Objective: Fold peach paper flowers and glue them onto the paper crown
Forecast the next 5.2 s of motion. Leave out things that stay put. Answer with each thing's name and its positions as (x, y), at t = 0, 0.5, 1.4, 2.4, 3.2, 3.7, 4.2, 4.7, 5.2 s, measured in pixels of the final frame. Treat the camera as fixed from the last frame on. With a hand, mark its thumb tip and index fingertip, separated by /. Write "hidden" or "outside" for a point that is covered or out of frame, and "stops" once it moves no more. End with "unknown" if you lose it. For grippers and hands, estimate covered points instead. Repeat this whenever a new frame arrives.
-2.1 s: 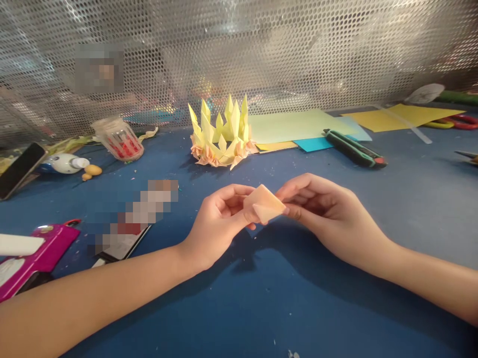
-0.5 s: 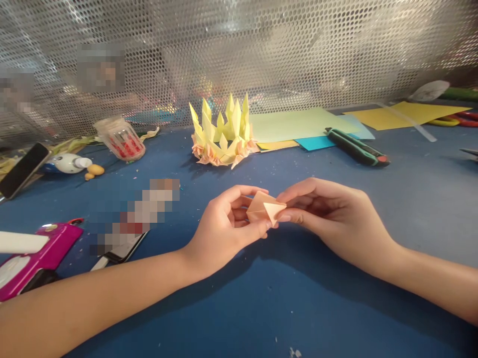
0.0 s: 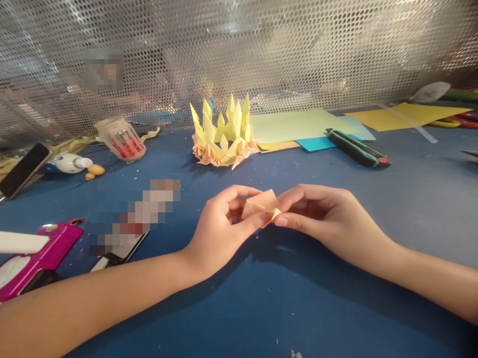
peach origami paper: (261, 206) (264, 211) (276, 207) (270, 209) (278, 207) (269, 207) (269, 213) (273, 212) (273, 217)
left hand: (278, 214)/(263, 200) (281, 225)/(266, 201) (272, 201)/(272, 204) (282, 224)/(272, 229) (273, 203)/(285, 222) (269, 205)/(260, 180) (276, 217)/(267, 201) (278, 210)/(272, 213) (279, 220)/(275, 220)
right hand: (273, 224)/(280, 218) (274, 234)/(287, 219) (273, 223)/(305, 211) (270, 220)/(285, 228) (279, 210)/(287, 220) (283, 210)/(280, 210) (272, 213)/(264, 204) (277, 212)/(275, 206) (277, 216)/(275, 211)

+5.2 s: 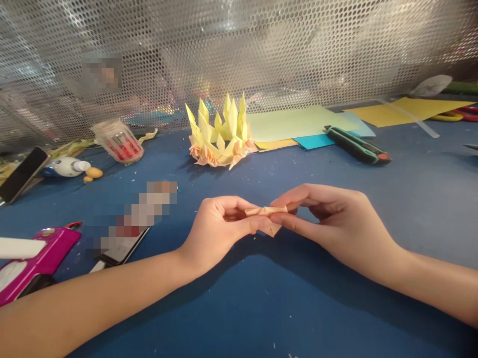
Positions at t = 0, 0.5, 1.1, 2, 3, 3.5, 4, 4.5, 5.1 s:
peach origami paper: (269, 218) (271, 221) (272, 223) (270, 224) (269, 225) (270, 223) (264, 215) (266, 218) (273, 227)
left hand: (276, 220)/(271, 221) (276, 216)/(274, 222) (277, 218)/(278, 223) (273, 225)/(271, 218) (282, 245)/(274, 224) (282, 236)/(273, 221) (266, 202)/(265, 214) (275, 221)/(269, 219) (281, 224)/(287, 221)
right hand: (273, 216)/(271, 211) (274, 220)/(275, 196) (275, 224)/(282, 198) (272, 216)/(275, 199) (274, 223)/(275, 201) (275, 218)/(271, 201) (268, 228)/(261, 198) (271, 227)/(272, 219) (268, 222)/(283, 231)

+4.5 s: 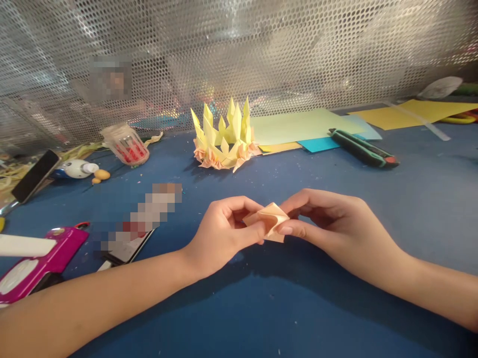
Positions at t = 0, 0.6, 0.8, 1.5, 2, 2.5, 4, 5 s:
peach origami paper: (270, 221) (278, 230) (276, 231) (267, 207) (264, 202) (264, 206) (268, 212) (262, 217)
left hand: (279, 224)/(273, 222) (286, 228)/(292, 224) (285, 227)/(289, 216) (264, 207)/(255, 208) (268, 209)/(269, 209) (275, 216)/(272, 210) (271, 209)/(275, 224) (274, 212)/(267, 220)
right hand: (276, 230)/(276, 222) (273, 226)/(287, 234) (271, 223)/(282, 233) (266, 234)/(270, 206) (280, 204)/(279, 196) (282, 211)/(276, 206) (269, 219)/(279, 230) (272, 222)/(283, 224)

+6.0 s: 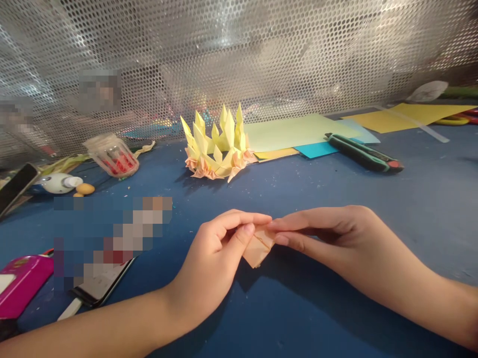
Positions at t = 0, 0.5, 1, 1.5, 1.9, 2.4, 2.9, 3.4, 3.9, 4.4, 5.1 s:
peach origami paper: (259, 244) (257, 242) (259, 244) (260, 242) (262, 243) (260, 247) (266, 258) (264, 240) (262, 237) (263, 230) (259, 225)
left hand: (256, 222)/(273, 223) (267, 234)/(275, 225) (272, 235)/(278, 222) (269, 228)/(252, 192) (268, 229)/(253, 196) (273, 233)/(268, 235) (275, 238)/(273, 240) (259, 219)/(250, 222) (257, 214)/(250, 222) (252, 217)/(256, 213) (270, 231)/(259, 212)
right hand: (271, 240)/(262, 234) (270, 245)/(261, 234) (273, 246)/(266, 235) (270, 241)/(274, 244) (270, 238)/(278, 232) (272, 237)/(267, 224) (271, 236)/(265, 228) (270, 258)/(279, 249) (273, 258)/(285, 264) (275, 245)/(276, 249) (279, 241)/(266, 249)

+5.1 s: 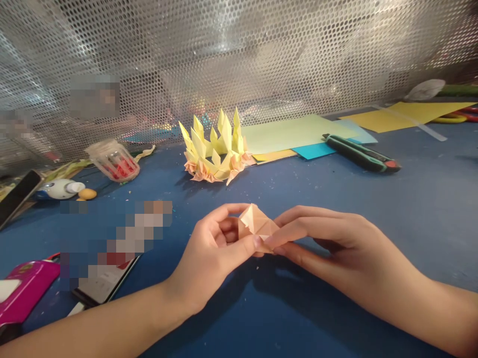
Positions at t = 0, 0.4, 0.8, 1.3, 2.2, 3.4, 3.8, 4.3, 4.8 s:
peach origami paper: (256, 228) (257, 227) (253, 227) (259, 227) (264, 230) (262, 236) (264, 240) (268, 245) (269, 249)
left hand: (266, 234)/(256, 215) (267, 231)/(252, 203) (265, 235)/(249, 205) (270, 242)/(254, 209) (273, 237)/(280, 243) (279, 246)/(295, 255) (285, 251)/(297, 263) (287, 252)/(291, 271) (271, 243)/(293, 274)
right hand: (275, 244)/(263, 251) (278, 236)/(272, 253) (273, 260)/(278, 260) (269, 237)/(270, 217) (275, 238)/(272, 212) (280, 241)/(276, 247) (278, 249)/(271, 250) (275, 246)/(276, 252) (282, 244)/(274, 253)

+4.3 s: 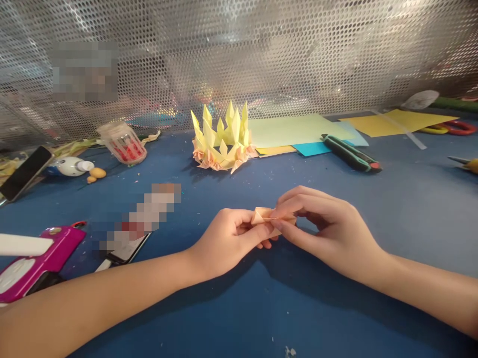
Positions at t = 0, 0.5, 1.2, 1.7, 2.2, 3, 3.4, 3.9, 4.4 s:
peach origami paper: (267, 220) (269, 222) (268, 217) (268, 218) (264, 214) (264, 212) (264, 210) (268, 213) (260, 213)
left hand: (282, 224)/(283, 239) (270, 217)/(285, 240) (269, 211)/(276, 238) (269, 213)/(276, 240) (272, 218)/(279, 230) (272, 216)/(281, 230) (273, 214)/(280, 217) (276, 220)/(261, 184) (262, 206)/(263, 198)
right hand: (273, 220)/(273, 225) (279, 218)/(272, 224) (270, 224)/(271, 208) (269, 218)/(280, 229) (273, 212)/(276, 226) (271, 221)/(274, 222) (272, 217)/(277, 221) (283, 204)/(271, 206) (274, 214)/(267, 211)

